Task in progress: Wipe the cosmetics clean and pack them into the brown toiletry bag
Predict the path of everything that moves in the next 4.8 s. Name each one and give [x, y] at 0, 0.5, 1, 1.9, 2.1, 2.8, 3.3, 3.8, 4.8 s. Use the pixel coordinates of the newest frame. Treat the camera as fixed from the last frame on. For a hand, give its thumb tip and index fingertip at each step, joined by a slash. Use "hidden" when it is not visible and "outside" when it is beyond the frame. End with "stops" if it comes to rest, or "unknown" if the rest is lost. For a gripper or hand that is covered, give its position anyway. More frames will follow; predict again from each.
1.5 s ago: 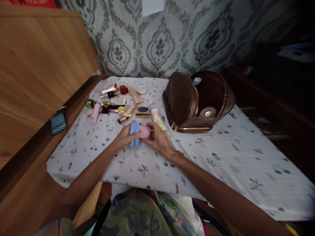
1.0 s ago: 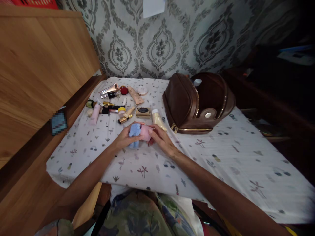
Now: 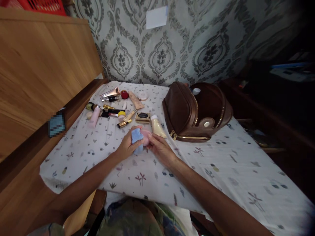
light blue cleaning cloth: [137, 139] [134, 140] [130, 136] [131, 137] [131, 138] [137, 152] [134, 141] [141, 145] [180, 134]
small pink cosmetic jar: [146, 137] [145, 138] [141, 140] [140, 144] [143, 141] [147, 133] [149, 135] [151, 129] [198, 93]
left hand: [143, 138]/[142, 127] [138, 131]/[143, 129] [135, 128]/[136, 128] [134, 128]/[139, 128] [134, 128]/[137, 127] [144, 140]/[146, 140] [140, 131]/[138, 131] [146, 133]/[144, 129] [182, 126]/[182, 116]
right hand: [148, 135]/[143, 135] [148, 134]/[147, 131] [144, 139]/[143, 136] [139, 152]/[138, 137] [143, 144]/[140, 138] [143, 141]/[151, 128] [145, 143]/[151, 128] [151, 139]/[159, 122] [207, 100]/[209, 92]

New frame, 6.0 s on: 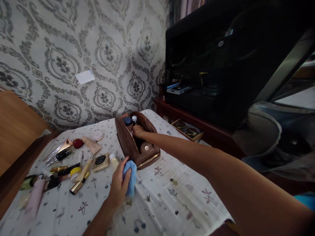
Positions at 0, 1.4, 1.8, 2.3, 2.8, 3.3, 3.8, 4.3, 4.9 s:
light blue cleaning cloth: [131, 176] [131, 177] [127, 187] [98, 171] [101, 173] [98, 177] [106, 178] [107, 178] [104, 176]
left hand: [129, 168]/[129, 158] [129, 169]/[129, 158] [125, 168]/[126, 160] [98, 165]/[97, 160] [100, 168]/[101, 163] [96, 171]/[98, 170] [106, 173]/[107, 168] [109, 172]/[108, 170] [104, 169]/[103, 165]
right hand: [125, 129]/[128, 125] [128, 127]/[129, 125] [116, 171]/[126, 178] [113, 201]/[123, 203] [119, 189]/[116, 188] [124, 192]/[117, 191] [121, 201]/[121, 203] [121, 198]/[122, 200] [122, 196]/[122, 201]

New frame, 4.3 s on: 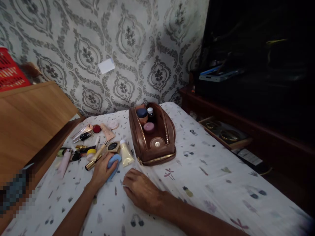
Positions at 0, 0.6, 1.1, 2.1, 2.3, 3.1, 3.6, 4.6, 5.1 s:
light blue cleaning cloth: [115, 165] [112, 162] [112, 162] [108, 152] [105, 157] [101, 168] [97, 178] [100, 177] [96, 176]
square gold and black compact: [113, 147] [113, 147] [113, 147] [114, 151] [112, 159] [112, 166] [111, 172] [114, 168] [116, 170]
left hand: [117, 160]/[116, 158] [112, 156]/[112, 152] [113, 156]/[113, 152] [111, 147]/[109, 146] [109, 151]/[106, 153] [109, 169]/[112, 171] [102, 159]/[98, 172] [103, 154]/[107, 158] [99, 156]/[102, 165]
right hand: [123, 187]/[124, 189] [125, 186]/[124, 190] [125, 186]/[124, 191] [125, 182]/[120, 184] [119, 177]/[113, 165] [111, 178]/[114, 180] [108, 178]/[111, 179] [111, 175]/[115, 173] [112, 177]/[112, 171]

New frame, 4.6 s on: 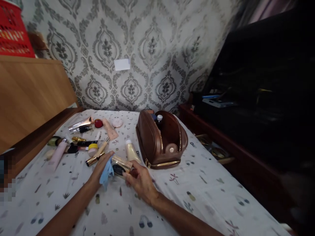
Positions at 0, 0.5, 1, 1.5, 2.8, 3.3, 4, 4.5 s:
light blue cleaning cloth: [106, 174] [108, 172] [115, 176] [111, 173] [113, 172] [115, 173] [109, 165] [112, 164]
square gold and black compact: [121, 167] [124, 169] [124, 173] [123, 170] [127, 164] [129, 165] [125, 160] [125, 162]
left hand: [114, 151]/[113, 155] [114, 152]/[113, 162] [121, 160]/[123, 166] [114, 151]/[118, 163] [117, 153]/[121, 155] [118, 155]/[122, 154] [118, 156]/[119, 149] [117, 154]/[118, 147]
right hand: [123, 173]/[125, 172] [123, 176]/[122, 170] [121, 176]/[120, 172] [123, 172]/[121, 167] [131, 160]/[132, 162] [128, 162]/[130, 159] [130, 160]/[129, 162] [124, 167]/[128, 161]

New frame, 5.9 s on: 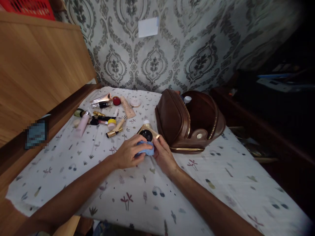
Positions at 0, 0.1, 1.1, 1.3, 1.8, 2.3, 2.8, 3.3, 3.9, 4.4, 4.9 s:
light blue cleaning cloth: [145, 149] [143, 145] [150, 154] [150, 155] [136, 146] [129, 147] [143, 145] [183, 118] [181, 118] stops
square gold and black compact: [147, 136] [148, 136] [153, 140] [150, 141] [147, 146] [136, 153] [167, 134] [203, 100] hidden hidden hidden
left hand: [143, 150]/[152, 148] [141, 146]/[149, 143] [153, 160]/[158, 143] [154, 160]/[159, 141] [141, 136]/[143, 132] [143, 138]/[143, 138] [160, 127]/[158, 134] [177, 124]/[196, 120] [175, 125]/[191, 120] stops
right hand: [154, 136]/[151, 136] [154, 136]/[152, 134] [162, 130]/[146, 137] [155, 135]/[144, 142] [153, 136]/[144, 135] [144, 165]/[138, 138] [178, 143]/[172, 135] [211, 97]/[214, 88] [190, 106]/[188, 102] [185, 109]/[187, 104] [189, 116]/[191, 113]

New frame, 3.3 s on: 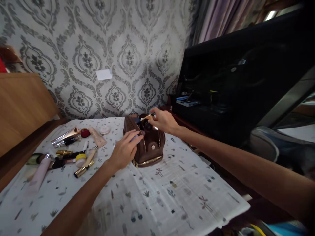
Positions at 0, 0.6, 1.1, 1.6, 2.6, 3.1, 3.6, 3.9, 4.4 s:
right hand: [150, 120]/[151, 114] [143, 126]/[142, 123] [141, 129]/[142, 125] [146, 134]/[146, 130] [145, 133]/[146, 129] [144, 134]/[146, 129] [144, 130]/[144, 124] [156, 131]/[149, 132] [157, 147]/[160, 151]

